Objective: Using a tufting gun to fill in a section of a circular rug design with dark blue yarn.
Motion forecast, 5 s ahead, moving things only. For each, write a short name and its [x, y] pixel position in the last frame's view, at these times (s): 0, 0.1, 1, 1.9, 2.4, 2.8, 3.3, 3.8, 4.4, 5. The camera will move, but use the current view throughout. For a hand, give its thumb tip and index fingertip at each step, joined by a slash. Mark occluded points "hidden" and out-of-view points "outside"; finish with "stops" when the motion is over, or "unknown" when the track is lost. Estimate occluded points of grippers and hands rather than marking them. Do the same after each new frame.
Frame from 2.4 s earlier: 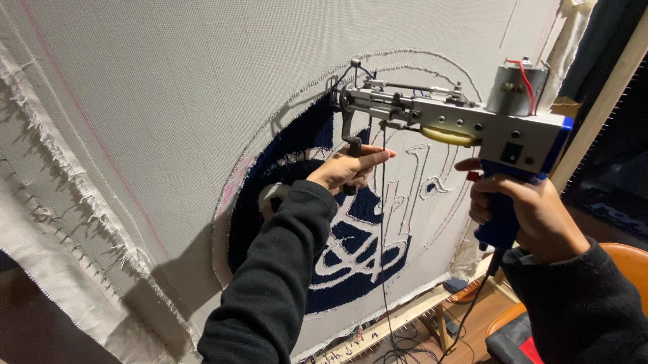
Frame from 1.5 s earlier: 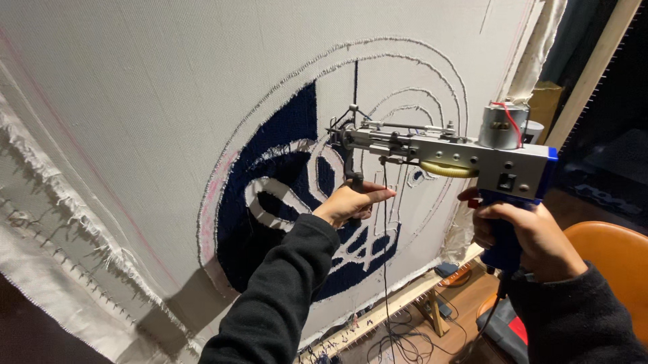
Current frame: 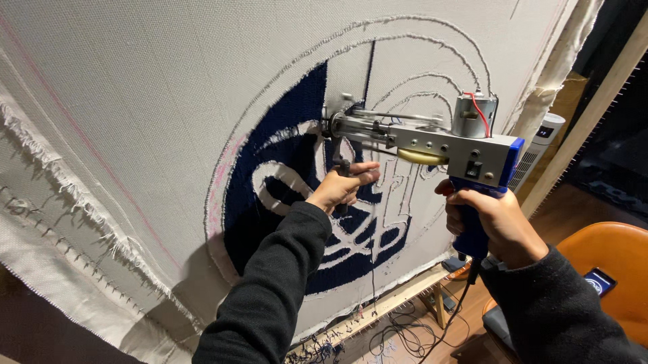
silver and blue tufting gun: [451, 152] [452, 150] [460, 131] [469, 104] [474, 94] [478, 86] [490, 98] [513, 119] [522, 153] [495, 169]
left hand: [375, 177]/[380, 165] [376, 174]/[378, 161] [375, 156]/[378, 146] [379, 136]/[382, 128] [381, 126]/[382, 120] [382, 119]/[380, 112] [385, 134]/[395, 121] [400, 141]/[403, 140] [416, 175]/[410, 175] [401, 196]/[399, 198]
right hand: [448, 198]/[441, 194] [450, 197]/[443, 194] [455, 180]/[450, 180] [463, 160]/[452, 156] [468, 152]/[457, 149] [469, 143]/[458, 142] [479, 158]/[458, 143] [499, 176]/[479, 161] [516, 207]/[492, 194] [493, 220]/[474, 207]

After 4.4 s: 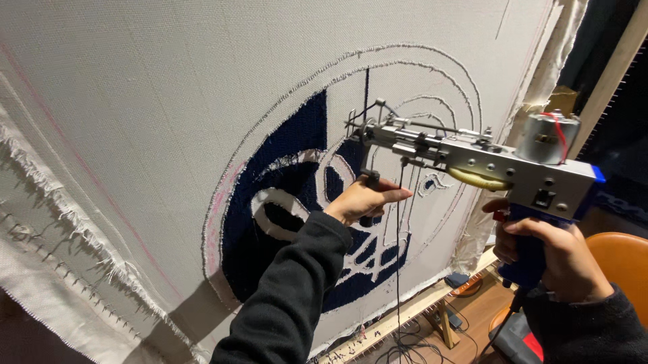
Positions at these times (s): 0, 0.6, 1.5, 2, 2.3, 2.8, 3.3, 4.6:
silver and blue tufting gun: [511, 172] [487, 187] [440, 174] [445, 169] [447, 161] [449, 148] [454, 136] [463, 108]
left hand: [410, 195]/[405, 194] [397, 216]/[395, 217] [371, 196]/[373, 195] [373, 187]/[375, 177] [374, 180]/[374, 171] [374, 172]/[374, 166] [372, 164]/[373, 159] [372, 139]/[375, 136]
right hand: [509, 226]/[485, 212] [488, 239]/[469, 225] [438, 220]/[423, 211] [444, 214]/[436, 209] [444, 207]/[437, 201] [450, 198]/[440, 192] [452, 190]/[445, 185] [457, 169]/[443, 159]

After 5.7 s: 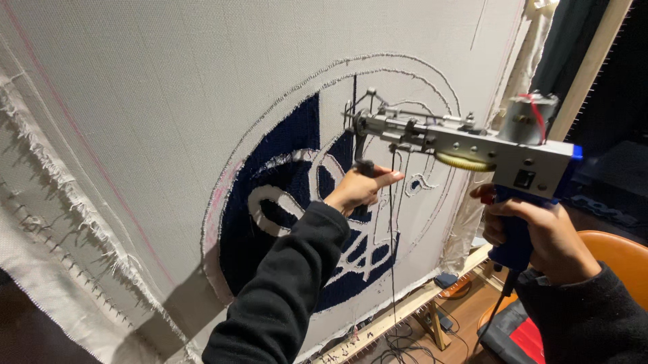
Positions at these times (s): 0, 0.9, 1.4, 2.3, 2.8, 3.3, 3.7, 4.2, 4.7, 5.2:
silver and blue tufting gun: [496, 157] [460, 175] [428, 167] [427, 155] [428, 143] [431, 134] [432, 127] [436, 118] [439, 112] [452, 134]
left hand: [402, 175]/[397, 178] [384, 204]/[371, 208] [365, 192]/[361, 194] [362, 181]/[362, 170] [362, 168]/[361, 158] [362, 161]/[361, 152] [361, 155]/[361, 146] [361, 147]/[361, 138] [363, 137]/[363, 132] [369, 145]/[373, 144]
right hand: [492, 206]/[475, 200] [462, 223]/[448, 215] [429, 207]/[416, 202] [429, 201]/[423, 195] [429, 192]/[426, 185] [431, 183]/[425, 176] [432, 177]/[427, 172] [435, 170]/[426, 163] [436, 165]/[428, 158] [447, 184]/[434, 165]

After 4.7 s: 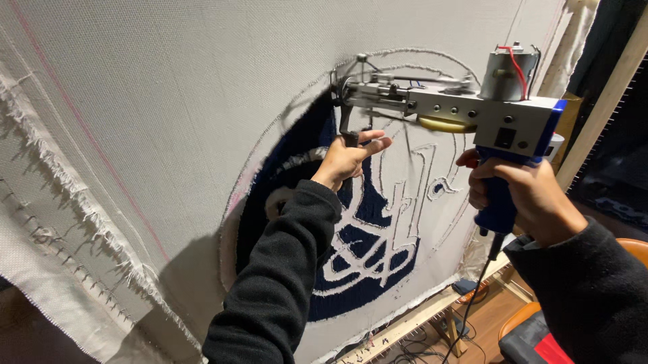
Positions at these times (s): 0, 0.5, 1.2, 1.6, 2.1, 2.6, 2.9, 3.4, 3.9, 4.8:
silver and blue tufting gun: [478, 114] [492, 139] [522, 169] [533, 192] [511, 197] [498, 196] [496, 194] [495, 192] [465, 182] [457, 170]
left hand: [389, 142]/[387, 135] [395, 149]/[398, 148] [422, 174]/[429, 172] [422, 206]/[424, 201] [412, 227]/[402, 224] [404, 229]/[396, 227] [396, 232]/[391, 229] [400, 229]/[396, 226] [392, 210]/[390, 208] [385, 190]/[384, 177]
right hand: [474, 175]/[464, 166] [486, 197]/[470, 174] [520, 228]/[502, 201] [529, 247]/[507, 226] [515, 250]/[492, 235] [500, 249]/[481, 233] [496, 247]/[479, 231] [496, 245]/[476, 230] [465, 228]/[452, 217] [456, 215]/[447, 209]

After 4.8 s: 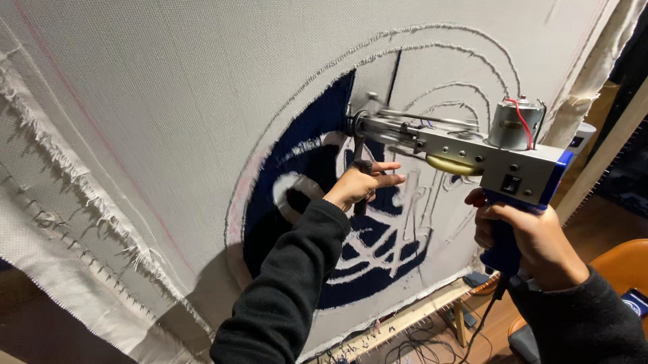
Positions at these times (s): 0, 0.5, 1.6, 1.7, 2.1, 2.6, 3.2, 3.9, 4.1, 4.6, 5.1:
silver and blue tufting gun: [484, 161] [489, 146] [507, 117] [509, 113] [515, 118] [565, 162] [571, 222] [546, 256] [539, 259] [522, 251] [528, 224]
left hand: [402, 179]/[401, 166] [402, 165]/[402, 158] [409, 132]/[408, 131] [405, 128]/[410, 127] [412, 126]/[410, 120] [447, 153]/[448, 158] [468, 224]/[463, 222] [456, 281]/[451, 282] [453, 288]/[447, 290] [430, 275]/[424, 276] [405, 249]/[404, 236]
right hand: [479, 210]/[470, 203] [484, 199]/[475, 195] [497, 175]/[487, 171] [499, 172]/[490, 168] [502, 175]/[481, 166] [550, 218]/[523, 201] [575, 274]/[545, 263] [563, 301]/[556, 307] [557, 303]/[562, 316] [528, 294]/[538, 301] [533, 271]/[519, 267]

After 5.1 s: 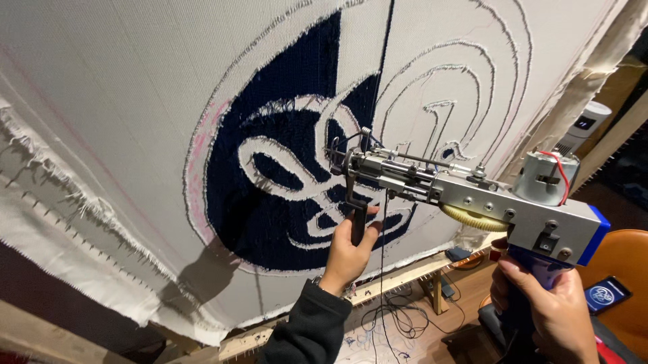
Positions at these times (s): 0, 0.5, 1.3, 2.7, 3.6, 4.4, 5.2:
silver and blue tufting gun: [508, 212] [524, 169] [514, 167] [451, 135] [464, 133] [478, 104] [498, 75]
left hand: [376, 225]/[378, 211] [383, 172]/[383, 179] [378, 171]/[375, 183] [347, 145]/[353, 153] [343, 141]/[326, 165] [344, 120]/[322, 145] [348, 96]/[322, 124]
right hand: [504, 262]/[491, 256] [511, 223]/[499, 224] [502, 219]/[490, 220] [442, 182]/[447, 198] [449, 181]/[444, 181] [461, 161]/[454, 160] [476, 139]/[469, 139]

